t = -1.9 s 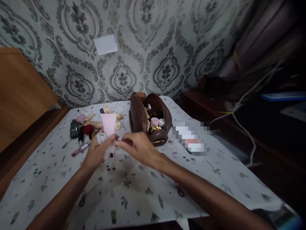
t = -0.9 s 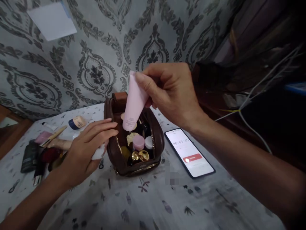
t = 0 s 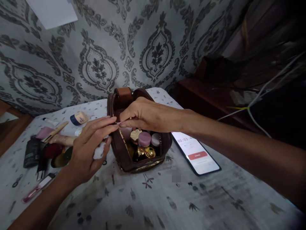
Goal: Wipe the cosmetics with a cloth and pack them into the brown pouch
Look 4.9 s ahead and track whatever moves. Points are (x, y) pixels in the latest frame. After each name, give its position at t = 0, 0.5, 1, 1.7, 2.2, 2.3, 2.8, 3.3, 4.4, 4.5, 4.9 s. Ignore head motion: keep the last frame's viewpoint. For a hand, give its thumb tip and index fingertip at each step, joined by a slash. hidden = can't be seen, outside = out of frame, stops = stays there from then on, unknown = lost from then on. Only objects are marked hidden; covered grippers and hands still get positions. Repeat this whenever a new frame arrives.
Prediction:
white wiping cloth: (99, 150) (98, 152) (84, 165) (91, 144) (77, 127) (75, 124) (33, 170) (51, 168) (69, 219) (75, 218) (66, 214)
amber jar with black lid: (58, 161) (58, 161) (58, 161) (58, 161) (58, 161) (58, 161) (58, 161) hidden (93, 192) (95, 195) (87, 192)
left hand: (109, 138)/(122, 127) (109, 141)/(122, 128) (96, 155)/(104, 142) (90, 145)/(94, 137) (90, 126)/(93, 121) (76, 127)/(80, 123) (37, 168)/(45, 165) (55, 170)/(56, 161) (76, 205)/(77, 188) (77, 197)/(81, 180) (75, 181)/(86, 183)
right hand: (119, 127)/(134, 133) (126, 128)/(132, 133) (125, 123)/(124, 124) (78, 227)/outside (89, 214)/(93, 215) (89, 214)/(92, 216) (89, 214)/(93, 214) (86, 219)/(93, 216) (81, 218)/(75, 204) (79, 222)/(78, 209) outside/(77, 201)

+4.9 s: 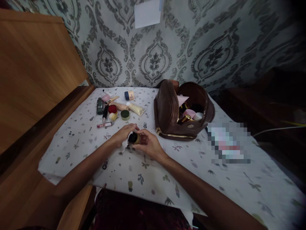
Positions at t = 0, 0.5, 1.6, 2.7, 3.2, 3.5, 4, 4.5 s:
white wiping cloth: (127, 140) (138, 138) (133, 146) (141, 138) (134, 131) (136, 133) (131, 131) (132, 136)
amber jar with black lid: (134, 138) (142, 132) (136, 136) (144, 136) (139, 136) (140, 136) (134, 138) (138, 135)
left hand: (136, 124)/(138, 130) (143, 133)/(142, 125) (137, 121)/(140, 130) (136, 137)/(142, 134) (136, 131)/(138, 131) (137, 133)/(140, 131) (134, 128)/(135, 129) (136, 130)/(138, 134)
right hand: (131, 147)/(136, 135) (137, 140)/(137, 129) (134, 143)/(136, 129) (138, 141)/(137, 133) (136, 142)/(137, 132) (135, 141)/(138, 134) (133, 144)/(136, 134) (138, 138)/(138, 130)

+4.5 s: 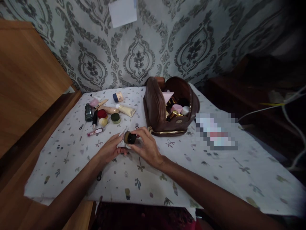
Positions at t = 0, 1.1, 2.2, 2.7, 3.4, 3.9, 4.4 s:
white wiping cloth: (122, 141) (162, 111) (161, 90) (161, 92) (162, 91) (161, 89) (162, 87)
amber jar with black lid: (130, 138) (182, 99) (173, 104) (173, 107) hidden hidden hidden
left hand: (125, 134)/(128, 137) (165, 109)/(165, 107) (166, 90)/(166, 94) (166, 91)/(164, 96) (171, 90)/(167, 96) (166, 90)/(164, 95) (165, 89)/(161, 94)
right hand: (129, 142)/(128, 134) (182, 103)/(180, 92) (171, 109)/(166, 98) (178, 107)/(169, 104) (173, 105)/(170, 110) (173, 105)/(171, 110) (167, 115)/(166, 113)

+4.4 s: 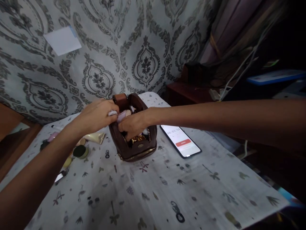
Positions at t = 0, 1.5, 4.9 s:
right hand: (126, 140)/(128, 136) (130, 142)/(129, 135) (131, 128)/(134, 134)

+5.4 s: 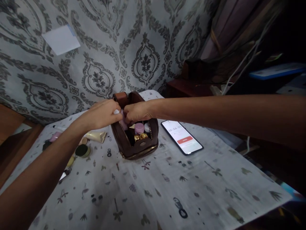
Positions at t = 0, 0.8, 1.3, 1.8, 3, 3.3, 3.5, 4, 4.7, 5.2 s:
right hand: (129, 126)/(124, 124) (130, 123)/(131, 125) (129, 131)/(130, 139) (138, 129)/(129, 138) (136, 131)/(132, 142) (136, 132)/(135, 141) (136, 133)/(132, 143) (137, 132)/(134, 143) (135, 133)/(131, 141) (137, 130)/(131, 140)

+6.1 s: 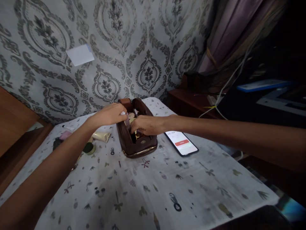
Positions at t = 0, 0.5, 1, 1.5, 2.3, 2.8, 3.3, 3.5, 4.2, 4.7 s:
white wiping cloth: (123, 114) (124, 114) (105, 116) (87, 167) (91, 164) (54, 154) (63, 145) (66, 146) (74, 147) (80, 149)
peach jar with blue lid: hidden hidden (89, 125) (89, 125) (89, 125) (89, 125) (89, 125) (89, 125) (92, 122) (86, 142)
left hand: (124, 117)/(121, 120) (126, 115)/(124, 118) (110, 114)/(112, 115) (91, 164)/(94, 162) (94, 159)/(97, 159) (59, 148)/(63, 149) (69, 142)/(69, 143) (74, 134)/(72, 135) (94, 127)/(91, 121) (85, 147)/(85, 135)
right hand: (142, 129)/(134, 139) (150, 118)/(139, 125) (155, 141)/(139, 139) (109, 176)/(104, 178) unknown

